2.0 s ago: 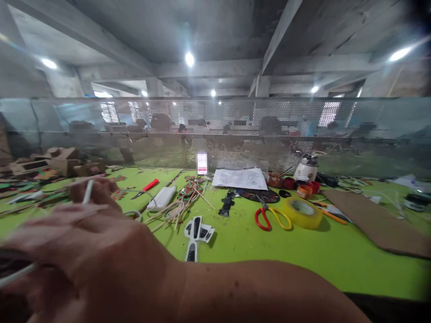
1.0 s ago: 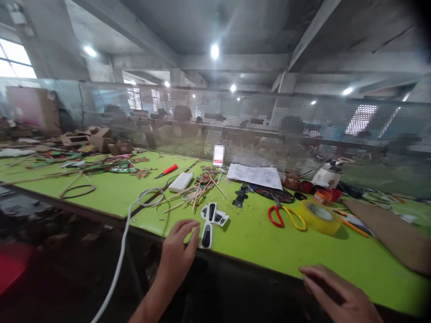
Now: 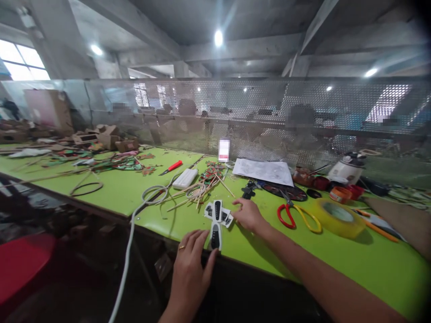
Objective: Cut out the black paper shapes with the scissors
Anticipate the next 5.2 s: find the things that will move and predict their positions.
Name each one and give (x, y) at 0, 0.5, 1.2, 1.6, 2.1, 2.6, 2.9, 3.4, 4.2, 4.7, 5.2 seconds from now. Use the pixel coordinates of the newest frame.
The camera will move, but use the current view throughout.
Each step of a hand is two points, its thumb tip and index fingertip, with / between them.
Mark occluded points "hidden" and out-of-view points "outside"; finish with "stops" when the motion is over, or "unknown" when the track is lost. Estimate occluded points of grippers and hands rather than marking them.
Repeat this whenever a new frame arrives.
white paper card with black shapes: (222, 214) (222, 214) (219, 215) (220, 213) (220, 215) (212, 264) (287, 237) (298, 224) (263, 186) (260, 185) (256, 182)
long paper strip with black shapes: (216, 224) (222, 224) (232, 214) (231, 203) (232, 207) (222, 224) (221, 220) stops
red and yellow handled scissors: (294, 213) (294, 213) (294, 213) (294, 213) (294, 213) (294, 213) (294, 213) (291, 210) (287, 207) (287, 210) (294, 203)
left hand: (212, 249)/(210, 232) (208, 256)/(216, 241) (220, 223)/(224, 215) (223, 223)/(227, 223) (216, 223)/(222, 223) (193, 273)/(208, 269) (265, 238)/(285, 245) (275, 197)/(280, 194) (262, 184)/(259, 185) (261, 184)/(258, 181) (259, 183)/(260, 178)
right hand: (230, 208)/(232, 206) (226, 260)/(222, 244) (241, 216)/(238, 222) (239, 202)/(237, 208) (239, 206)/(239, 214) (231, 270)/(223, 257) (283, 232)/(273, 233) (305, 214)/(296, 215) (288, 211)/(288, 203) (293, 217)/(288, 204) unknown

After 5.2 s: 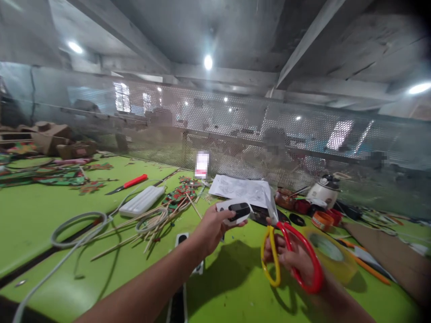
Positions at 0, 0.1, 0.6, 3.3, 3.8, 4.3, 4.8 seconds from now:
white paper card with black shapes: (234, 211) (236, 212) (265, 247) (240, 208) stops
red and yellow handled scissors: (282, 244) (284, 243) (296, 250) (265, 252) stops
left hand: (238, 213)/(239, 206) (239, 216)/(243, 207) (264, 259)/(268, 253) (248, 214)/(248, 216) (251, 220)/(250, 222) stops

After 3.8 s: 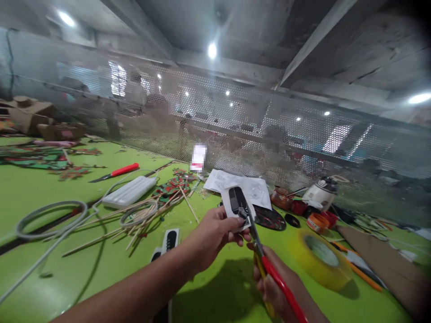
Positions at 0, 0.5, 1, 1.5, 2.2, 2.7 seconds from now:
right hand: (261, 270)/(246, 250) (263, 268)/(246, 254) (264, 266)/(244, 254) (262, 270)/(245, 251) (256, 269)/(244, 251) (251, 267)/(244, 251)

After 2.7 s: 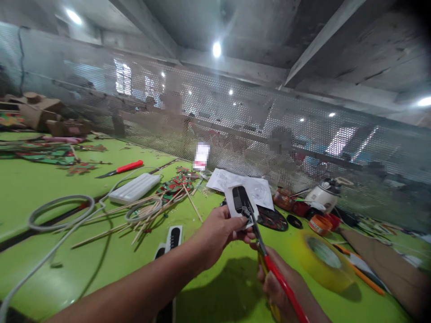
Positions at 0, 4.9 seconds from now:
white paper card with black shapes: (241, 205) (246, 217)

